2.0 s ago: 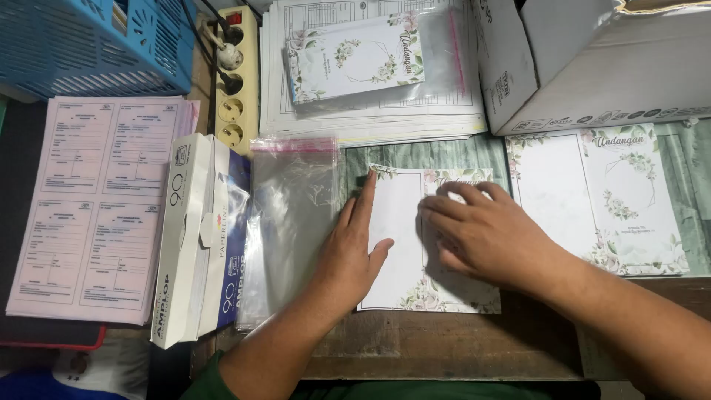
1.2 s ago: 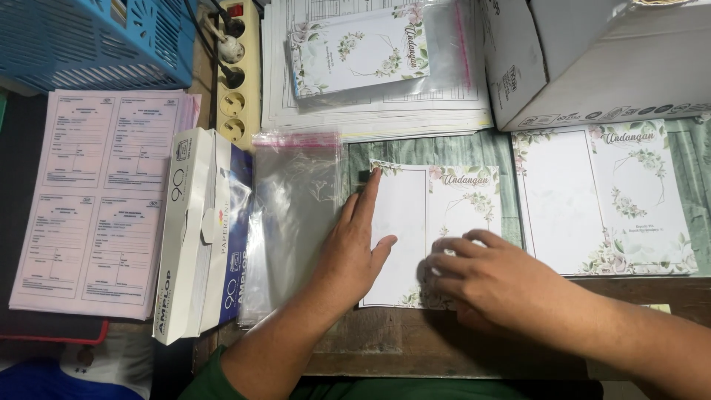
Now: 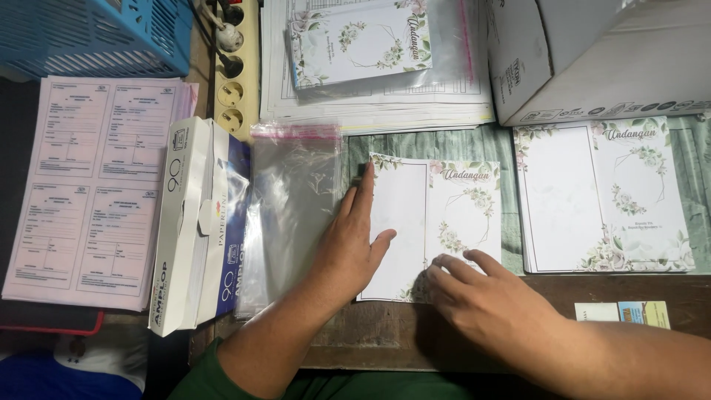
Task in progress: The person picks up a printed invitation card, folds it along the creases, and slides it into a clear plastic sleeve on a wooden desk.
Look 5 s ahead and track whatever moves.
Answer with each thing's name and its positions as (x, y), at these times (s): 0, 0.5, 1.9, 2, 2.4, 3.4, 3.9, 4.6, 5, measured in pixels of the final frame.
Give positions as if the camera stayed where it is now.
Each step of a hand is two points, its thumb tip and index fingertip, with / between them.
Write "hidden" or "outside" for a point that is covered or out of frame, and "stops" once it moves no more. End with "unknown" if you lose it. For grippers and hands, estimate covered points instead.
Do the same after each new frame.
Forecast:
floral invitation card: (430, 230) (436, 231) (511, 188) (571, 180) (603, 203) (601, 201) (595, 199) (610, 177) (610, 177)
left hand: (393, 231)/(367, 165) (411, 234)/(407, 209) (385, 233)/(346, 157) (390, 229)/(352, 158) (403, 238)/(390, 180) (412, 248)/(411, 196) (420, 269)/(424, 241) (355, 256)/(335, 228) (346, 253)/(330, 226)
right hand: (452, 309)/(436, 286) (451, 311)/(438, 290) (596, 195)/(594, 137) (647, 182)/(669, 128) (663, 186)/(696, 176) (592, 202)/(599, 168) (589, 193)/(597, 164) (455, 185)/(453, 165) (426, 122)/(397, 67)

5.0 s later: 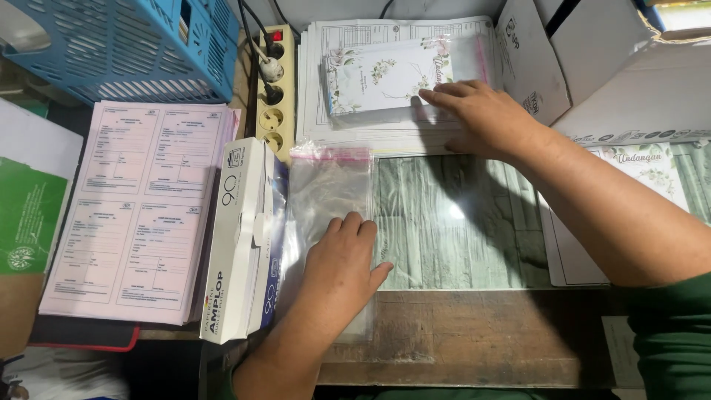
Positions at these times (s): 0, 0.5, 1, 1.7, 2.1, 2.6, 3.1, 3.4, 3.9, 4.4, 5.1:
floral invitation card: (391, 76) (407, 115) (441, 202) (425, 195) (421, 192) (426, 199) (444, 212) (447, 210) (443, 208) (459, 203) (484, 226)
clear plastic sleeve: (410, 79) (425, 118) (454, 210) (453, 200) (448, 196) (460, 200) (473, 217) (474, 216) (472, 213) (489, 209) (505, 230)
left hand: (384, 266)/(368, 240) (388, 257)/(369, 224) (336, 197)/(368, 212) (393, 220)/(394, 198) (391, 219)/(394, 198) (390, 225)/(391, 197) (396, 231)/(393, 200) (395, 226)/(396, 204) (392, 226)/(390, 198) (392, 230)/(391, 194) (407, 245)/(392, 187)
right hand: (454, 145)/(428, 98) (459, 150)/(458, 143) (499, 245)/(504, 246) (564, 208)/(566, 195) (582, 198)/(554, 163) (623, 200)/(563, 198) (656, 192)/(559, 213) (634, 199)/(551, 209) (626, 205)/(546, 205) (587, 213)/(560, 190) (603, 212)/(584, 186)

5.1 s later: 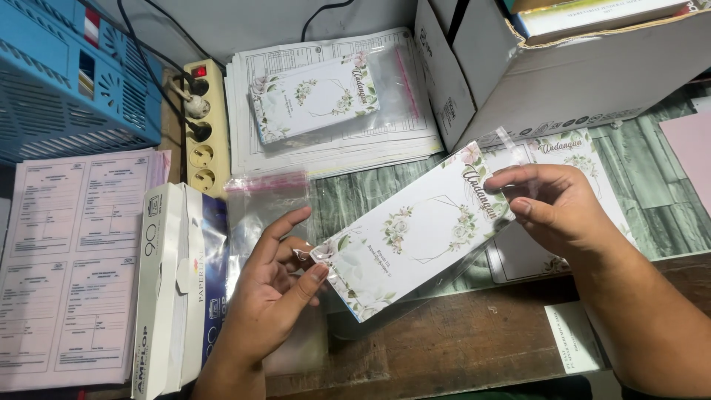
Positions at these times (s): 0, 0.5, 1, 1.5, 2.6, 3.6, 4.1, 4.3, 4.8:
floral invitation card: (414, 233) (428, 265) (424, 272) (452, 197) (452, 186) (429, 251) (419, 295) (415, 288) (403, 258)
clear plastic sleeve: (420, 240) (386, 324) (364, 344) (278, 282) (270, 264) stops
left hand: (323, 269)/(307, 211) (346, 338)/(363, 277) (351, 313)/(366, 281) (282, 319)/(275, 287) (331, 300)/(304, 267) (379, 333)/(353, 264) (455, 359)/(374, 237) (444, 348)/(370, 232) (390, 307)/(372, 221)
right hand: (513, 208)/(496, 183) (519, 218)/(489, 195) (521, 231)/(481, 211) (541, 170)/(525, 157) (538, 170)/(527, 157) (483, 213)/(478, 163) (469, 319)/(439, 244) (439, 324)/(420, 236) (440, 233)/(459, 207)

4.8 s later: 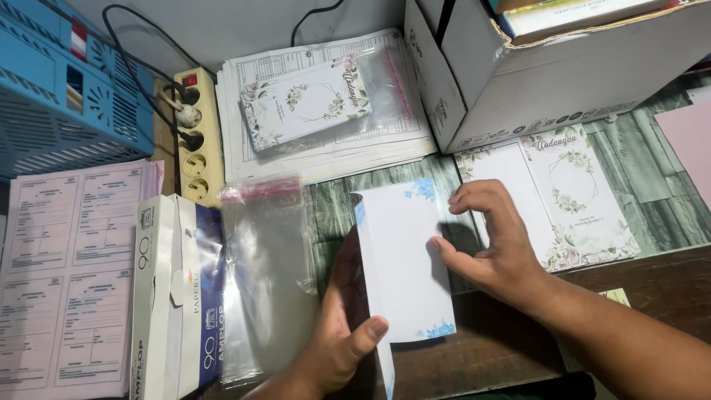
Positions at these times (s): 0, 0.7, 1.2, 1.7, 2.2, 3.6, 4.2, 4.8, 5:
floral invitation card: (398, 267) (451, 288) (413, 270) (397, 272) (405, 281) stops
left hand: (385, 318)/(366, 228) (393, 304)/(398, 255) (375, 270)/(325, 210) (365, 268)/(321, 208) (366, 268)/(332, 208) (367, 266)/(332, 210) stops
right hand: (436, 238)/(455, 211) (472, 276)/(441, 257) (445, 235)/(451, 173) (425, 249)/(418, 203) (398, 264)/(394, 218) (415, 367)/(408, 317) (423, 390)/(425, 350) (413, 365)/(405, 333) (409, 326)/(410, 288)

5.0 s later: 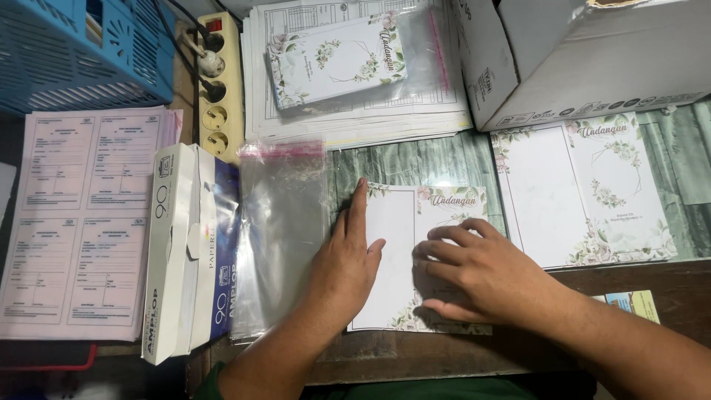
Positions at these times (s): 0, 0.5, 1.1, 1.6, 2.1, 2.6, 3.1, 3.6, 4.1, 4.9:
floral invitation card: (420, 258) (424, 261) (423, 261) (423, 260) (423, 260) (420, 259) (420, 259) (421, 257) (419, 258) (404, 382)
left hand: (384, 244)/(360, 182) (386, 244)/(362, 181) (385, 244)/(363, 182) (385, 244)/(363, 182) (385, 244)/(363, 181) (385, 244)/(362, 183) (385, 243)/(363, 183) (384, 243)/(361, 182) (383, 245)/(362, 182) (383, 240)/(336, 177)
right hand: (423, 306)/(428, 267) (425, 289)/(429, 265) (435, 307)/(424, 273) (438, 324)/(418, 283) (448, 339)/(417, 296) (447, 361)/(423, 323) (439, 358)/(425, 321) (438, 361)/(426, 329) (415, 259)/(413, 208) (568, 200)/(564, 154)

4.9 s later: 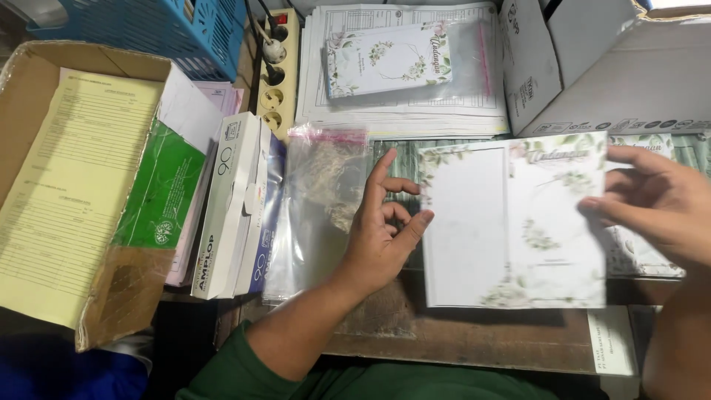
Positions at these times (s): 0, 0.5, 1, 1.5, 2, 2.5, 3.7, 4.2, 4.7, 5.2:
floral invitation card: (512, 222) (578, 197) (611, 185) stops
floral invitation card: (389, 60) (389, 60) (389, 60) (389, 60) (398, 81) (392, 72) (444, 192) (443, 190) (455, 200) (460, 209)
clear plastic sleeve: (409, 63) (409, 63) (409, 63) (409, 63) (412, 85) (406, 77) (465, 195) (468, 192) (474, 202) (476, 211)
left hand: (426, 215)/(389, 153) (440, 234)/(425, 175) (441, 240)/(441, 195) (448, 264)/(457, 261) (442, 270)/(454, 267) (406, 213)/(425, 201) (418, 213)/(419, 186) (419, 213)/(419, 186) (429, 225)/(435, 199) (434, 232)/(439, 205)

